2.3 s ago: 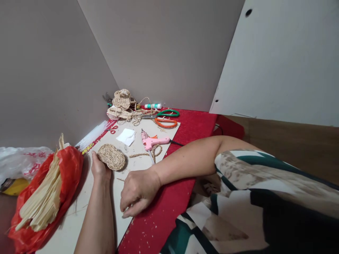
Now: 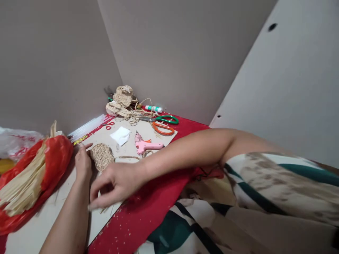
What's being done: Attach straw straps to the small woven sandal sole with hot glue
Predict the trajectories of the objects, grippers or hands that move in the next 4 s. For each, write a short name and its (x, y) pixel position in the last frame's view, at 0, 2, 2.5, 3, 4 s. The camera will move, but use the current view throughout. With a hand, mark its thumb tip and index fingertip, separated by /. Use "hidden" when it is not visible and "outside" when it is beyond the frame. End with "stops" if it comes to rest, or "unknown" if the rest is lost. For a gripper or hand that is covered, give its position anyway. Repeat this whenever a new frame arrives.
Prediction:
small woven straw sandal sole: hidden (111, 162) (107, 160) (106, 160) (105, 158)
braided straw strap with frayed tail: (138, 157) (129, 143) (136, 135) (153, 102) (125, 129)
right hand: (96, 209)/(97, 207) (116, 125)/(120, 126) (112, 130)/(115, 129) (142, 66)/(133, 62) (109, 126)/(114, 130)

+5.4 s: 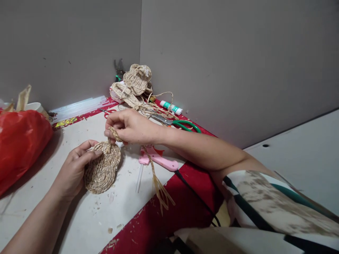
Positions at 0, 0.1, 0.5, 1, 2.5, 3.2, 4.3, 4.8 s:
small woven straw sandal sole: (102, 168) (103, 169) (105, 170) (97, 165) (91, 154) (96, 156) (98, 160) (98, 158)
braided straw strap with frayed tail: (144, 149) (144, 148) (146, 149) (141, 149) (134, 170) (145, 169) (127, 171) (128, 171)
left hand: (105, 151)/(103, 148) (106, 151)/(102, 148) (111, 154)/(108, 148) (95, 143)/(88, 142) (79, 139)/(73, 135) (85, 140)/(80, 131) (84, 142)/(73, 144) (84, 143)/(75, 143)
right hand: (108, 134)/(111, 136) (110, 135)/(110, 136) (114, 136)/(109, 135) (100, 136)/(106, 141) (103, 162)/(106, 171) (105, 159)/(104, 160) (93, 157)/(102, 150) (99, 152)/(102, 150)

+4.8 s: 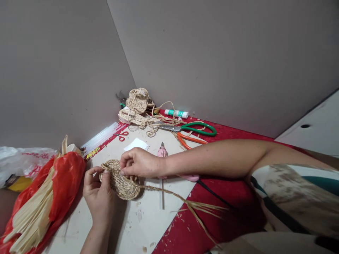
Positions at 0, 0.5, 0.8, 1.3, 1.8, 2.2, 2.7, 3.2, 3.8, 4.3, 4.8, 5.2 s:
small woven straw sandal sole: (121, 181) (122, 181) (122, 180) (122, 183) (124, 186) (128, 191) (129, 193) (130, 194) (128, 190) (128, 192) (126, 190) (127, 187)
braided straw strap with frayed tail: (149, 188) (148, 186) (149, 187) (153, 175) (150, 176) (152, 177) (153, 175) (153, 176) (153, 175) (153, 176) (151, 176) (161, 182)
left hand: (108, 170)/(102, 171) (108, 170)/(103, 168) (109, 169)/(101, 166) (112, 168)/(106, 165) (115, 168)/(108, 165) (123, 171)/(115, 165) (125, 172)/(119, 168) (127, 172)/(117, 164) (125, 172)/(123, 170) (126, 173)/(123, 173) (123, 173)/(119, 173) (122, 171)/(119, 169)
right hand: (121, 175)/(123, 173) (125, 176)/(124, 177) (126, 175)/(125, 177) (130, 165)/(128, 167) (124, 160)/(117, 157) (123, 165)/(122, 168) (124, 166)/(124, 169) (127, 168)/(121, 166) (125, 165)/(121, 164) (126, 166)/(121, 165) (123, 165)/(122, 164) (124, 171)/(120, 166)

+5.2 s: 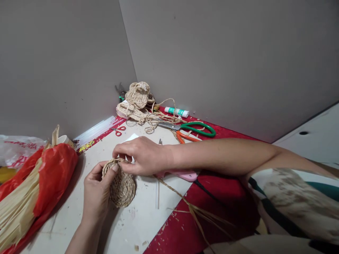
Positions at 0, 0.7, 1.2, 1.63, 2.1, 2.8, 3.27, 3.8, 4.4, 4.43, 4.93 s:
small woven straw sandal sole: (121, 183) (122, 185) (122, 185) (122, 186) (113, 179) (112, 176) (114, 176) (118, 179) stops
braided straw strap with frayed tail: (158, 179) (156, 178) (157, 179) (156, 177) (141, 169) (138, 169) (143, 162) (161, 191) (151, 183) (151, 183) (142, 180)
pink hot glue gun: (167, 171) (167, 171) (167, 171) (167, 171) (167, 171) (162, 166) (178, 98) (117, 148) (121, 152) stops
left hand: (117, 166)/(114, 164) (121, 168)/(117, 165) (121, 166)/(119, 165) (117, 164)/(115, 164) (107, 162)/(106, 162) (106, 162)/(103, 161) (107, 161)/(104, 160) (114, 163)/(111, 161) (111, 164)/(110, 161) (111, 164)/(110, 162) (107, 163)/(105, 164)
right hand: (120, 166)/(115, 161) (122, 162)/(123, 163) (122, 162)/(123, 163) (118, 166)/(118, 163) (120, 148)/(122, 144) (175, 173)/(177, 169) (176, 111)/(171, 110) (114, 171)/(120, 157) (120, 176)/(130, 169) (120, 176)/(130, 170) (115, 168)/(103, 159)

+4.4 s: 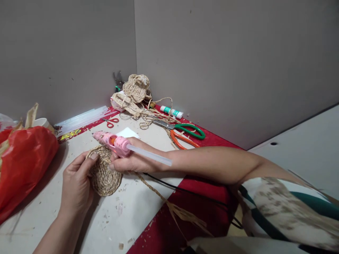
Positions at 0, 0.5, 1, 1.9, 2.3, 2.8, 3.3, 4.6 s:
small woven straw sandal sole: (105, 172) (103, 172) (101, 173) (102, 172) (101, 172) (100, 171) (100, 171) (84, 165)
braided straw strap with frayed tail: (141, 179) (133, 176) (130, 175) (132, 176) (132, 176) (131, 176) (132, 176) (119, 167)
pink hot glue gun: (115, 143) (118, 140) (117, 148) (117, 148) (117, 148) (117, 151) (117, 152) (134, 138)
left hand: (100, 155)/(98, 153) (95, 154)/(92, 155) (92, 155)/(89, 155) (93, 154)/(89, 154) (91, 156)/(87, 156) (90, 156)/(86, 156) (90, 156)/(85, 156) (72, 154)/(66, 155)
right hand: (110, 169)/(122, 163) (108, 160)/(93, 148) (108, 166)/(102, 160) (108, 166)/(120, 164) (108, 162)/(117, 162) (110, 166)/(118, 167) (110, 166)/(114, 165) (111, 203)/(102, 197)

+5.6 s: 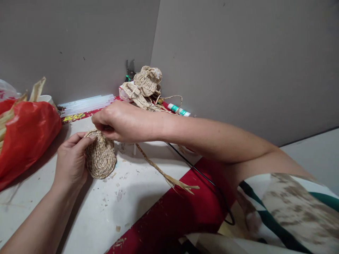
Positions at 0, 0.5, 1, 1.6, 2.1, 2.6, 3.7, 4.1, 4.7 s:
braided straw strap with frayed tail: (139, 147) (138, 149) (137, 148) (136, 149) (135, 150) (133, 153) (132, 155) (136, 158) (136, 155)
left hand: (98, 138)/(94, 137) (100, 137)/(95, 137) (102, 135)/(97, 136) (105, 138)/(99, 137) (103, 138)/(98, 138) (104, 138)/(97, 138) (105, 140)/(98, 141) (105, 142)/(97, 140) (102, 137)/(96, 134)
right hand: (104, 130)/(104, 135) (100, 128)/(103, 135) (105, 129)/(102, 132) (106, 130)/(106, 134) (108, 132)/(108, 135) (110, 121)/(109, 123) (107, 139)/(107, 138) (105, 141)/(108, 137) (105, 136)/(108, 133)

